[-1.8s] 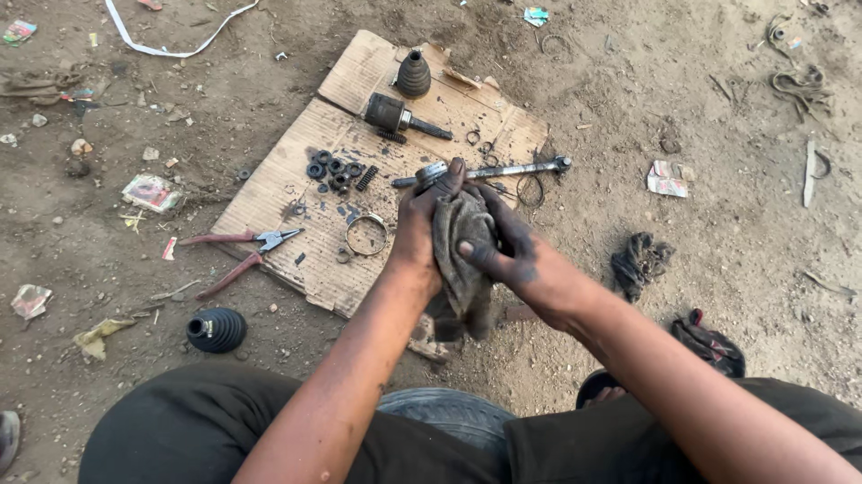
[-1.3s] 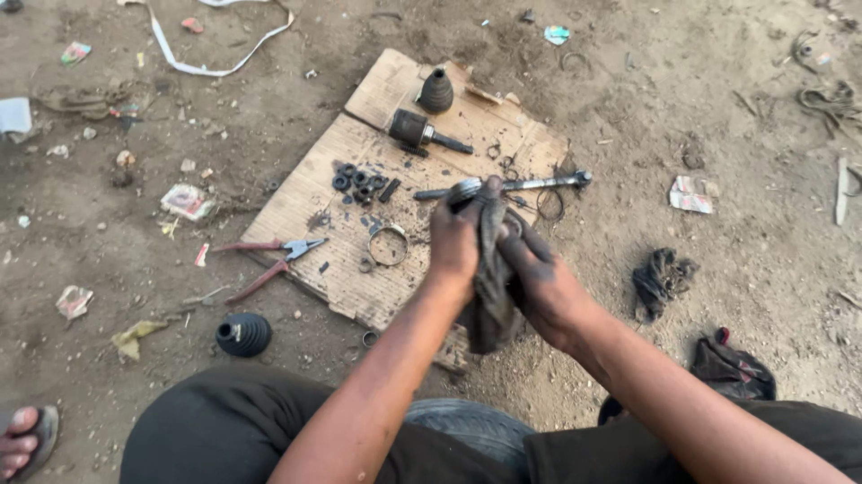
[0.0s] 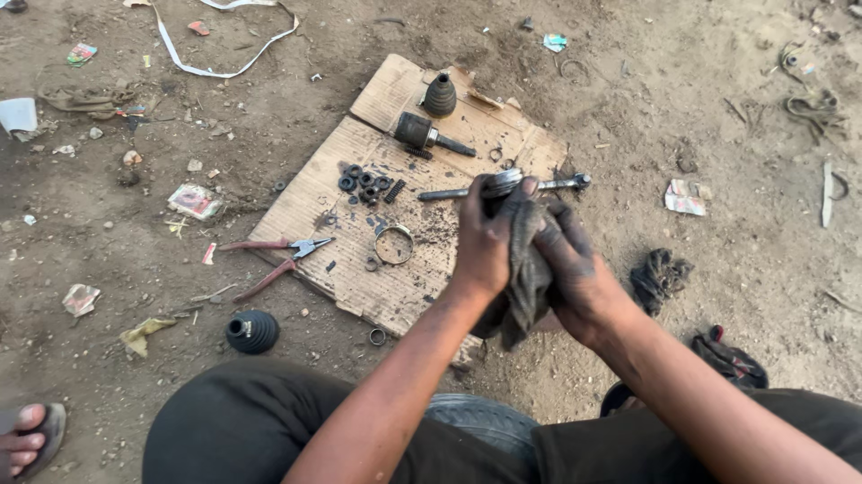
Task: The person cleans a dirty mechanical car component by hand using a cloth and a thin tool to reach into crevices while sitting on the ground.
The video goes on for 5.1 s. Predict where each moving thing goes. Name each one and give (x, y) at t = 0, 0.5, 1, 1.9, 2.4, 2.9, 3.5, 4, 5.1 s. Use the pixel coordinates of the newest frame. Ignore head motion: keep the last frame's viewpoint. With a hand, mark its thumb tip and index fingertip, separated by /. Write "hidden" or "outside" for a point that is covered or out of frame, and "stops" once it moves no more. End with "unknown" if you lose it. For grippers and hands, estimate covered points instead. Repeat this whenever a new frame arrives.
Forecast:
dark cylindrical metal joint housing: (504, 196) (505, 201) (497, 200) (508, 222) (506, 225) (489, 205) (487, 211) (467, 205) (459, 186)
greasy grey cloth: (523, 272) (518, 260) (507, 263) (528, 274) (526, 265) (511, 256) (521, 263) (542, 236) (501, 254)
left hand: (523, 185)/(521, 186) (516, 182)/(510, 184) (515, 193)/(500, 185) (527, 216)/(506, 220) (528, 219)/(501, 218) (499, 200)/(494, 195) (511, 208)/(484, 203) (478, 173)/(462, 158) (483, 168)/(456, 156)
right hand: (539, 224)/(532, 201) (519, 261)/(536, 199) (515, 269)/(536, 198) (527, 277)/(549, 227) (522, 281)/(524, 242) (521, 254)/(518, 226) (535, 234)/(532, 219) (602, 208)/(594, 209) (498, 285)/(501, 268)

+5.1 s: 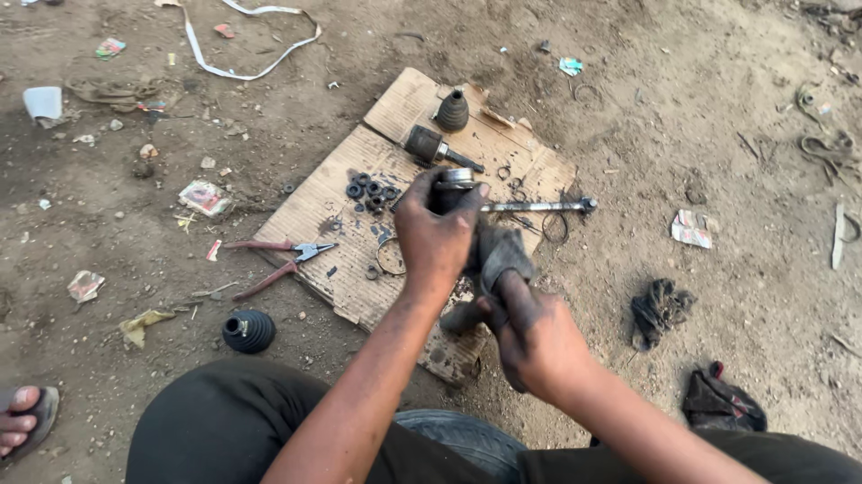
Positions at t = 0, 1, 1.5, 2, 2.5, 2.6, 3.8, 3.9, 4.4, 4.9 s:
dark cylindrical metal joint housing: (461, 204) (428, 202) (434, 209) (441, 209) (435, 225) (452, 227) (463, 250) (471, 252) stops
greasy grey cloth: (496, 276) (461, 428) (455, 369) stops
thin green-handled pick tool: hidden (521, 262) (526, 261) (531, 260) (536, 260) (508, 259) (496, 269) (501, 266) (501, 272) (509, 265)
left hand: (485, 189)/(460, 175) (430, 162)/(423, 158) (437, 167)/(434, 161) (423, 164)/(452, 170) (433, 189)/(466, 171) (444, 198)/(475, 182) (469, 217)/(496, 210) (472, 218)/(498, 214) (471, 219)/(504, 212) (472, 218)/(501, 222)
right hand: (492, 306)/(496, 288) (456, 455)/(444, 451) (524, 271)/(528, 261) (537, 264)/(549, 271) (539, 276)/(532, 259) (515, 273)/(509, 258) (510, 282)/(506, 276) (510, 279)/(510, 274) (512, 285)/(513, 281) (517, 282)/(516, 281)

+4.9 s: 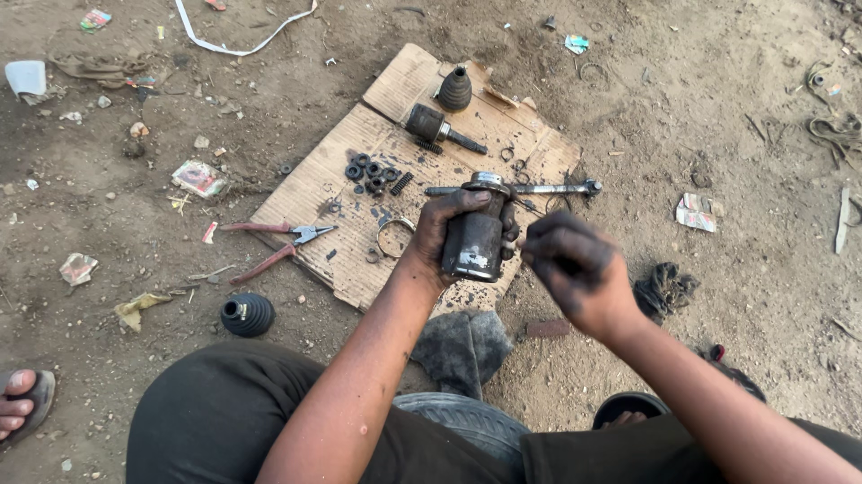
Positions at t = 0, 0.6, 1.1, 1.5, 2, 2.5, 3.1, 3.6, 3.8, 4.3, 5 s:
dark cylindrical metal joint housing: (478, 234) (479, 236) (472, 228) (462, 216) (482, 233) (486, 235) (489, 235) (486, 233) (486, 235) (493, 247) (490, 237)
thin green-handled pick tool: (516, 246) (518, 249) (509, 247) (536, 221) (522, 239) (520, 249) (526, 250) (522, 250) (521, 236) stops
left hand: (479, 196)/(509, 201) (480, 195)/(513, 198) (467, 185)/(501, 192) (457, 175)/(488, 182) (484, 193)/(504, 197) (485, 191)/(508, 197) (490, 194)/(513, 197) (485, 193)/(517, 197) (486, 194)/(514, 202) (506, 207)/(523, 213) (506, 203)/(505, 202)
right hand: (525, 262)/(524, 262) (530, 263)/(532, 258) (513, 271)/(508, 268) (540, 234)/(542, 229) (518, 245)/(533, 257) (520, 252)/(533, 262) (525, 257)/(541, 268) (522, 257)/(538, 267) (524, 249)/(537, 262) (529, 243)/(541, 254) (528, 248)/(543, 255)

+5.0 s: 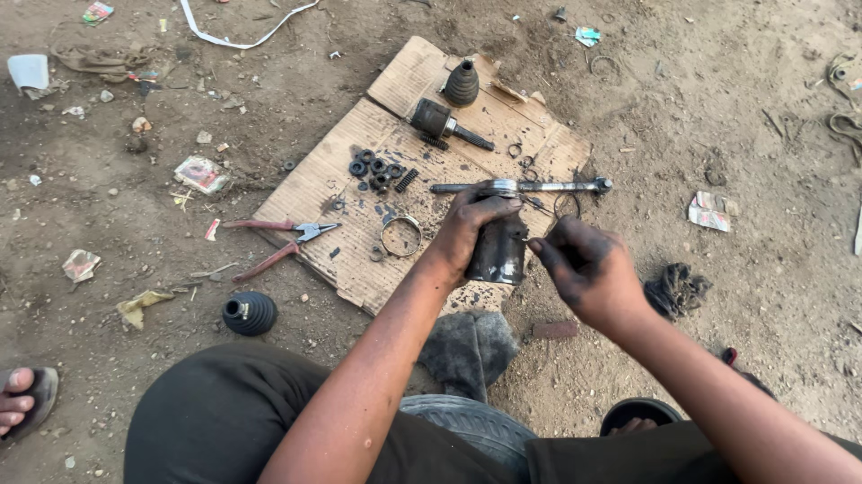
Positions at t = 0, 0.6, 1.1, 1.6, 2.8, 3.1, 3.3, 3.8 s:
dark cylindrical metal joint housing: (497, 238) (495, 238) (494, 237) (496, 241) (497, 256) (498, 256) (498, 257) (498, 262)
thin green-handled pick tool: (528, 241) (517, 254) (522, 243) (525, 240) (585, 218) (574, 226) (566, 235) hidden
left hand: (514, 203)/(513, 202) (511, 202)/(508, 204) (508, 204)/(510, 202) (509, 207)/(511, 206) (513, 226)/(509, 221) (513, 228)/(511, 224) (518, 231)/(515, 228) (519, 234)/(516, 234)
right hand: (536, 250)/(551, 257) (522, 259)/(534, 266) (524, 252)/(538, 267) (529, 247)/(544, 263) (595, 227)/(589, 217) (578, 229)/(577, 228) (565, 240)/(581, 243) (561, 278)/(558, 253)

